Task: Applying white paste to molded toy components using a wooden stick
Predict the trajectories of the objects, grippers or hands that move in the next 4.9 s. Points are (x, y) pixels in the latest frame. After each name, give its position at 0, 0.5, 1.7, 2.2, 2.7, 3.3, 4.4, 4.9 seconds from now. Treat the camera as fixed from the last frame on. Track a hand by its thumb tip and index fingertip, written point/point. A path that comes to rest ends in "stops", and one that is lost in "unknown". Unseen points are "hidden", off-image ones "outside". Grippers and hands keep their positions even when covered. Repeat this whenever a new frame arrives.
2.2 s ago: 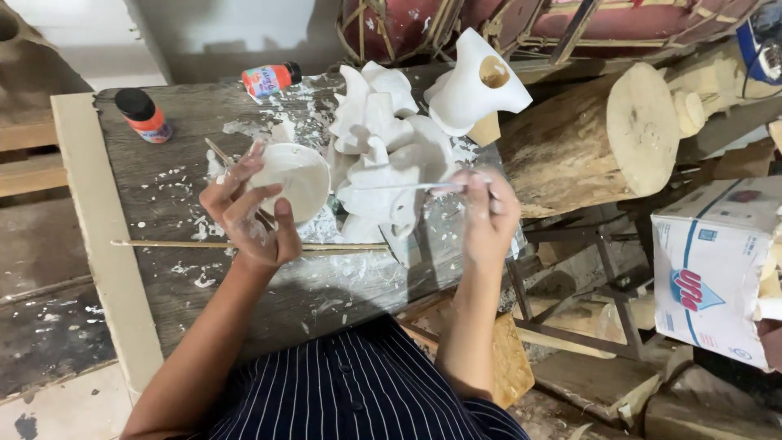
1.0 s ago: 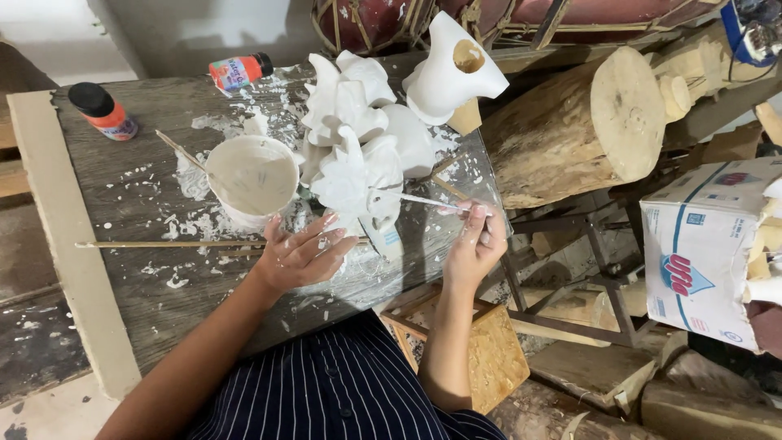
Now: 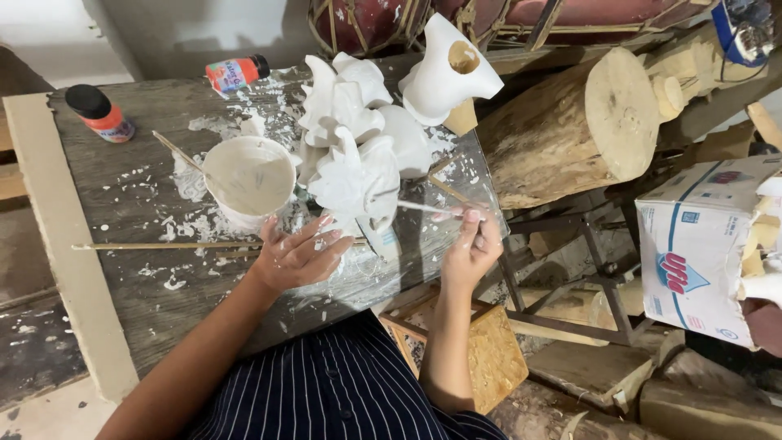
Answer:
thin white-coated applicator stick: (434, 209) (427, 218) (418, 208) (423, 200) (432, 188) (437, 167) (260, 178) (283, 193)
white plastic cup of paste: (248, 180) (248, 180) (248, 180) (248, 180) (248, 180) (248, 180) (249, 188) (261, 200)
left hand: (342, 242)/(347, 242) (344, 240)/(347, 242) (340, 239)/(348, 240) (338, 239)/(350, 240) (338, 242)/(349, 241) (339, 238)/(352, 239) (270, 235)/(249, 231) (307, 244)/(283, 246)
right hand: (478, 212)/(455, 216) (462, 216)/(442, 221) (458, 213)/(437, 213) (468, 206)/(443, 204) (476, 187)/(450, 193) (487, 173)/(460, 178) (271, 181)/(262, 186) (297, 194)/(288, 202)

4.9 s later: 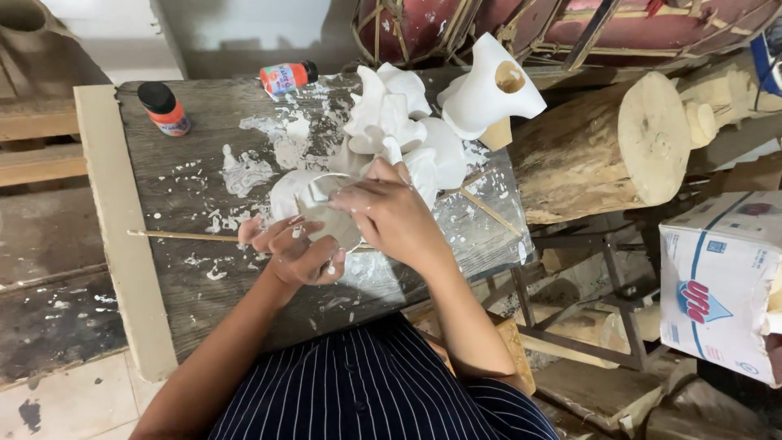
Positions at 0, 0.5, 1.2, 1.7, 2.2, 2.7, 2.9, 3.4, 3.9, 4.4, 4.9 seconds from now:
thin white-coated applicator stick: (332, 202) (335, 213) (485, 196) (482, 196) (478, 196) (479, 200) (476, 185) (469, 198) (488, 197) (487, 189) (486, 186)
white plastic cup of paste: (312, 208) (319, 209) (301, 184) stops
left hand: (351, 253)/(326, 252) (345, 256)/(330, 255) (306, 221)/(314, 210) (374, 271)/(359, 247) (363, 251)/(372, 240) (375, 247)/(371, 243) (381, 246)/(377, 245) (376, 250)/(377, 246) (372, 241)/(379, 243) (373, 236)/(376, 243) (373, 244)/(380, 243)
right hand: (346, 204)/(336, 211) (346, 213)/(337, 216) (547, 207)/(523, 204) (534, 196)/(504, 199) (528, 197)/(499, 199) (524, 200)/(497, 205) (522, 191)/(496, 192) (520, 201)/(494, 199) (539, 197)/(506, 201) (540, 198)/(511, 197) (537, 191)/(507, 195)

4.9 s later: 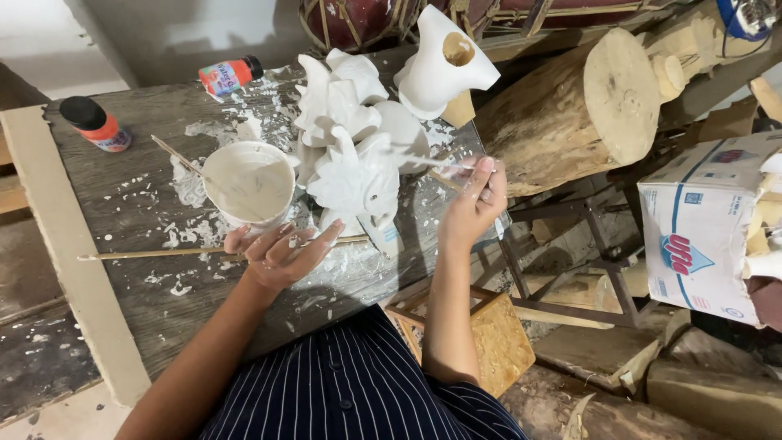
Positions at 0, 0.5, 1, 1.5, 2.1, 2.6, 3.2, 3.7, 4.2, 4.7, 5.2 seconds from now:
thin white-coated applicator stick: (440, 163) (454, 166) (450, 179) (302, 174) (257, 192) (370, 179) (392, 232) (394, 240) (381, 242) (387, 235) (399, 230)
left hand: (335, 235)/(339, 233) (333, 231)/(332, 231) (317, 233)/(323, 229) (298, 207)/(243, 215) (286, 206)/(234, 224) (299, 212)/(237, 223) (303, 218)/(285, 231) (302, 217)/(287, 229) (290, 219)/(278, 227) (260, 229)/(250, 233) (299, 227)/(289, 231)
right hand: (491, 162)/(463, 169) (503, 165)/(476, 171) (508, 172)/(478, 179) (327, 164)/(309, 170) (269, 188)/(251, 194) (442, 182)/(417, 179) (433, 238)/(417, 241) (430, 242)/(414, 242) (420, 243)/(405, 248) (426, 243)/(408, 243) (441, 239)/(423, 241)

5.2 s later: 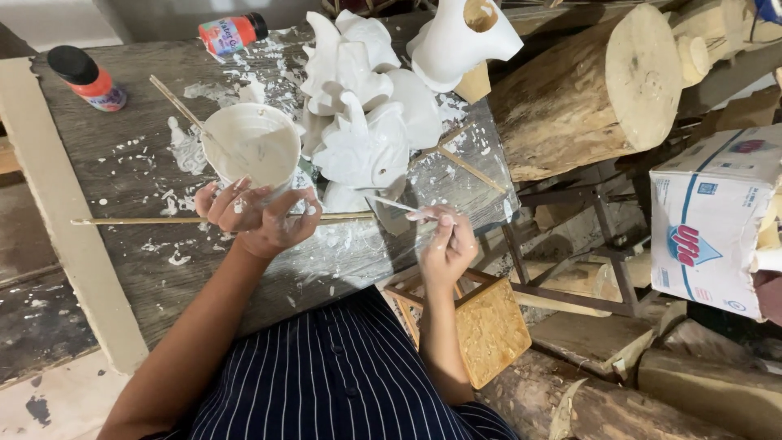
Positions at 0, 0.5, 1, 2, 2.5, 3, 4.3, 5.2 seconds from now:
thin white-coated applicator stick: (406, 208) (393, 218) (408, 182) (301, 192) (437, 164) (464, 159) (466, 153) (462, 143)
white plastic cup of paste: (250, 148) (251, 151) (267, 170) (280, 187) (269, 160) (262, 156) stops
left hand: (303, 199)/(292, 202) (304, 198)/(295, 203) (318, 209)/(304, 221) (335, 244)/(333, 243) (314, 202)/(297, 210) (336, 220)/(328, 215) (383, 226)/(367, 219) (382, 223)/(371, 213)
right hand: (449, 218)/(431, 219) (434, 217)/(416, 224) (480, 191)/(448, 187) (310, 191)/(303, 199) (497, 172)/(479, 173) (523, 160)/(502, 160) (520, 141)/(496, 154) (520, 131)/(496, 141)

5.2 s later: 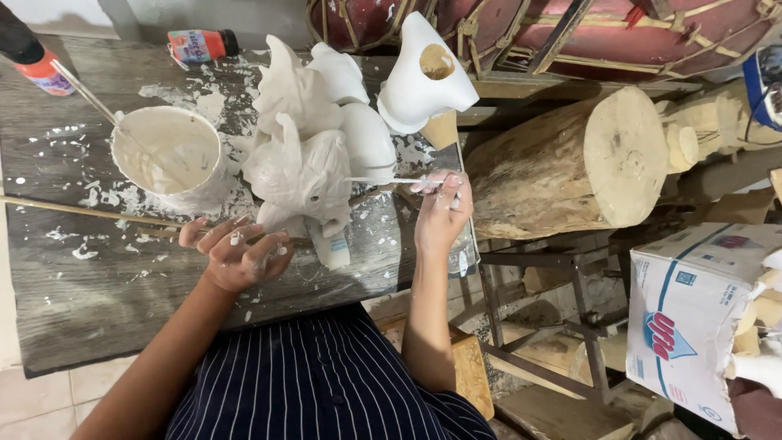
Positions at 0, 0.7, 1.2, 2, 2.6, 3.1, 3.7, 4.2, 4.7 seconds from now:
thin white-coated applicator stick: (397, 181) (381, 204) (376, 210) (381, 219) (385, 218) (378, 212) (396, 214) (402, 218) (401, 228)
right hand: (456, 178)/(433, 184) (442, 199)/(420, 207) (437, 207)/(412, 213) (434, 208)/(408, 217) (440, 209)/(414, 217) (437, 213)/(408, 216) (460, 222)/(439, 225) (449, 234)/(433, 227) (444, 238)/(427, 234)

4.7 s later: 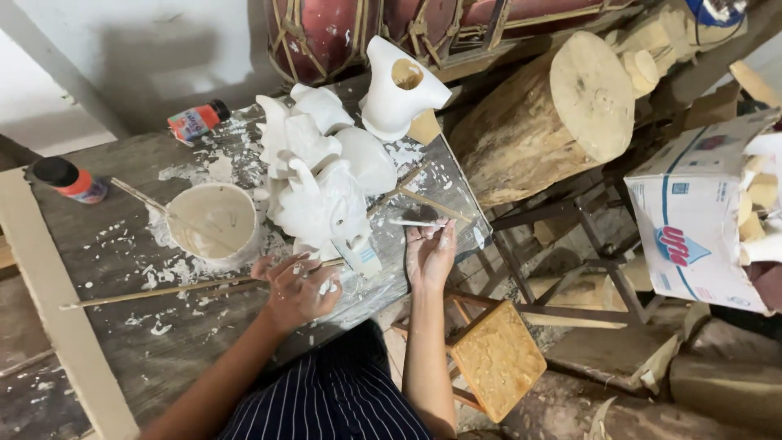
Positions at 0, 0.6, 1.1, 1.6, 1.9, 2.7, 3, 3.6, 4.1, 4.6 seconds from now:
thin white-coated applicator stick: (415, 224) (413, 227) (410, 228) (412, 219) (411, 220) (398, 214) (254, 205) (217, 224) (215, 222) (323, 192)
left hand: (334, 273)/(332, 267) (336, 272)/(334, 263) (330, 269)/(329, 264) (330, 270)/(325, 265) (328, 269)/(325, 263) (325, 275)/(327, 269) (321, 272)/(320, 267) (257, 263)/(224, 260) (245, 251)/(197, 227) (240, 254)/(195, 249)
right hand: (455, 221)/(439, 222) (452, 222)/(439, 223) (446, 218)/(434, 221) (446, 219)/(432, 215) (446, 220)/(431, 215) (443, 217)/(425, 216) (304, 202)/(282, 199) (226, 224)/(229, 223) (233, 231)/(233, 234) (388, 180)/(364, 184)

